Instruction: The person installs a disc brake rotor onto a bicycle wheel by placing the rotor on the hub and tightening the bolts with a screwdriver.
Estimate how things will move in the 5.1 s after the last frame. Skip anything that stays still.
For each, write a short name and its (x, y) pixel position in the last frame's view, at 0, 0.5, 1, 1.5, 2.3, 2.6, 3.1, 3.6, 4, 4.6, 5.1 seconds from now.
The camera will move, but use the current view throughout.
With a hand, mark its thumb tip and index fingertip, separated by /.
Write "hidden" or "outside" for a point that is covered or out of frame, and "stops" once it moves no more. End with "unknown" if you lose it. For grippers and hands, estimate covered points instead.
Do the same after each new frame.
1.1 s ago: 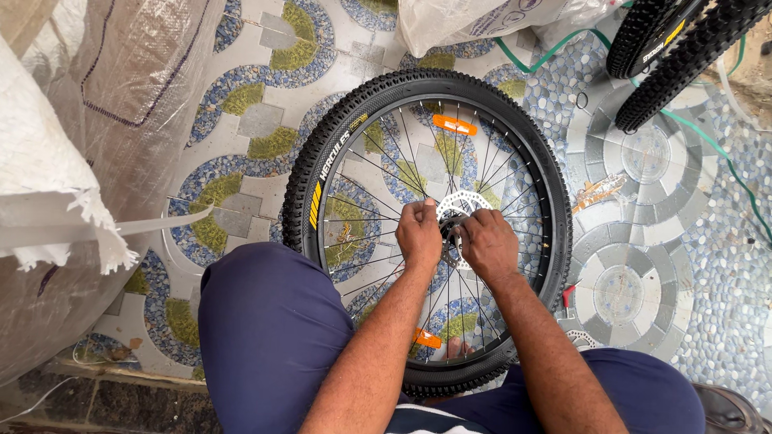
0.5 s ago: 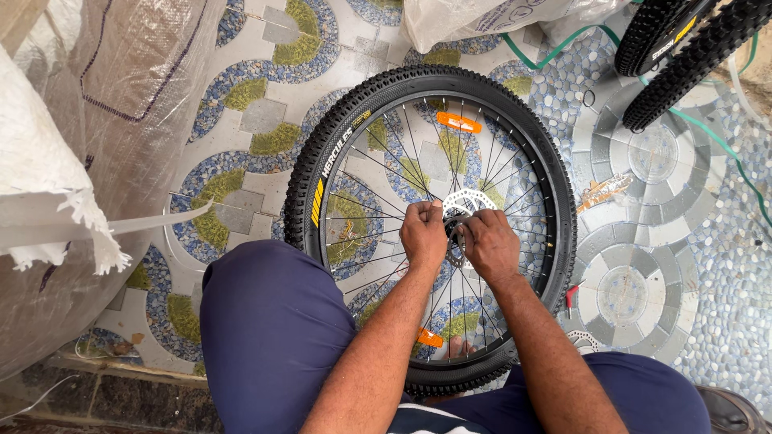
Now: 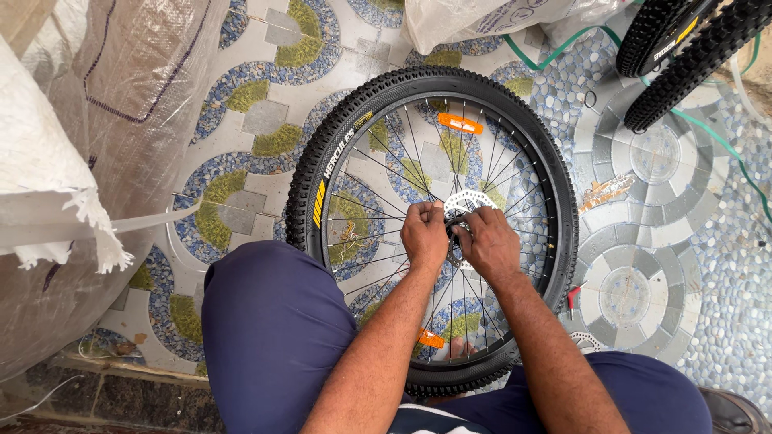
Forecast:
small metal bolt: hidden hidden hidden hidden (479, 243) (465, 245) (456, 231) hidden hidden hidden hidden
left hand: (438, 203)/(434, 209) (436, 197)/(438, 204) (434, 191)/(445, 200) (441, 189)/(463, 193) (438, 228)/(434, 210) stops
right hand: (457, 230)/(465, 224) (458, 228)/(467, 226) (462, 231)/(464, 225) (463, 229)/(455, 221) (484, 247)/(485, 237) (470, 250)/(470, 242) (460, 239)/(461, 234) stops

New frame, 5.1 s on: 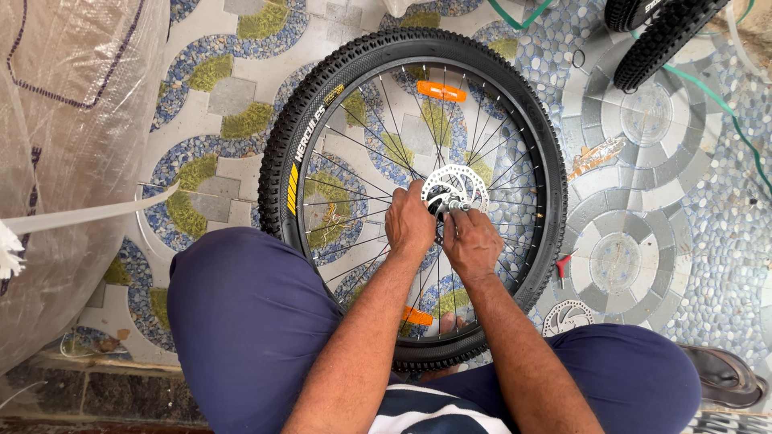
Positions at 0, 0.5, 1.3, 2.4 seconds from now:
left hand: (425, 209)/(419, 189) (424, 207)/(420, 187) (420, 203)/(409, 183) (346, 260)/(328, 200)
right hand: (447, 217)/(454, 214) (448, 217)/(453, 212) (452, 217)/(455, 214) (527, 343)/(530, 339)

